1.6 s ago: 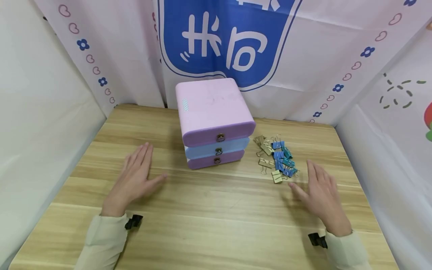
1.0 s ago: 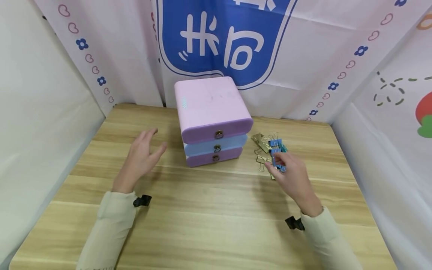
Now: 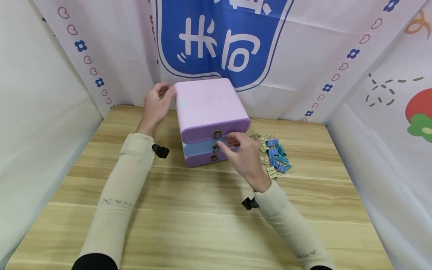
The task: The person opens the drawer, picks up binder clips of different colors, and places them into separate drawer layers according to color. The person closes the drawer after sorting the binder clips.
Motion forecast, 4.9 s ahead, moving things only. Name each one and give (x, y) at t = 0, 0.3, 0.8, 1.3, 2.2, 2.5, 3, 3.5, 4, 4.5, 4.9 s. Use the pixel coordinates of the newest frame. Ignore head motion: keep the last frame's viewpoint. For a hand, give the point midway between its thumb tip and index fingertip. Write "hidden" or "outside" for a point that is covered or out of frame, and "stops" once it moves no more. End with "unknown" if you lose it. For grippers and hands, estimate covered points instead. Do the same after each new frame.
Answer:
purple top drawer: (216, 132) (216, 132) (216, 133) (216, 133) (218, 139) (220, 144) (221, 149) (222, 151) stops
left hand: (166, 85) (176, 80) (181, 84) (180, 83) (179, 84) (180, 83) (179, 83) (180, 84) (179, 83) (180, 83) (176, 82)
right hand: (215, 141) (212, 139) (210, 139) (210, 140) (213, 149) (215, 154) (217, 159) (218, 163) (219, 165) (232, 164) (263, 157)

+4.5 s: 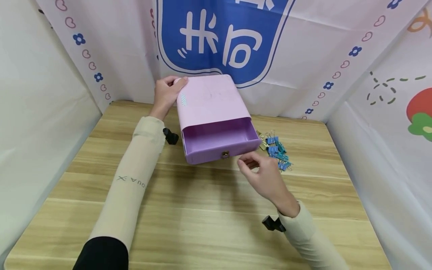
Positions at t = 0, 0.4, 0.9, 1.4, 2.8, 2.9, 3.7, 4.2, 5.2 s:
gold binder clip: (272, 170) (272, 170) (272, 170) (272, 170) (270, 161) (271, 158) (268, 127) (249, 129) (227, 139)
right hand: (233, 162) (264, 155) (274, 163) (272, 166) (268, 156) (269, 152) (266, 121) (246, 123) (224, 133)

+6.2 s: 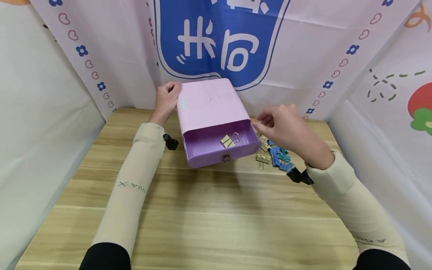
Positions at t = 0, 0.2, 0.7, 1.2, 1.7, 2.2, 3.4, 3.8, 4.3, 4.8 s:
gold binder clip: (263, 159) (263, 159) (263, 159) (263, 159) (263, 159) (260, 159) (266, 143) (273, 131) (265, 126) (248, 128)
right hand: (250, 126) (258, 130) (263, 143) (261, 155) (257, 161) (257, 158) (266, 139) (273, 128) (266, 121) (247, 122)

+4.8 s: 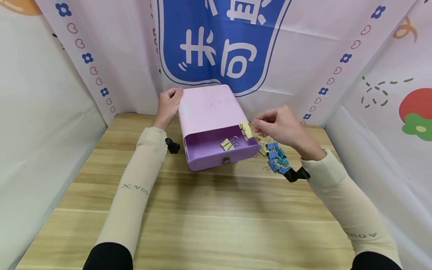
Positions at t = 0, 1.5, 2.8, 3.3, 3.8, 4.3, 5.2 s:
gold binder clip: (247, 130) (203, 149) stops
right hand: (246, 125) (200, 144) (244, 123) (261, 134) (257, 144) (254, 146) (259, 144)

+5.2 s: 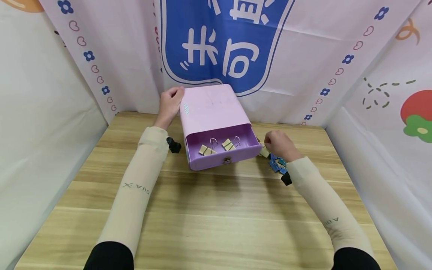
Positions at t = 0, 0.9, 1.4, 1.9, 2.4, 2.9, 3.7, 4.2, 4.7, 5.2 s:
gold binder clip: (265, 151) (270, 140) (271, 129) (270, 125) (256, 130) (246, 133) (239, 135) stops
right hand: (260, 144) (269, 133) (269, 122) (269, 119) (256, 124) (243, 125) (236, 130) (237, 134) (255, 126) (258, 138)

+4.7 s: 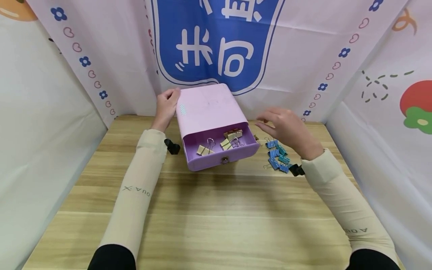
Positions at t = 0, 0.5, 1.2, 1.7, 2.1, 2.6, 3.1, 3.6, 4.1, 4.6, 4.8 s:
gold binder clip: (257, 139) (257, 139) (257, 139) (257, 139) (258, 140) (260, 141) (261, 136) (264, 129) (264, 127) (258, 125) (252, 127)
right hand: (250, 124) (255, 136) (255, 141) (256, 148) (255, 147) (256, 137) (261, 131) (265, 125) (263, 122) (257, 120) (251, 123)

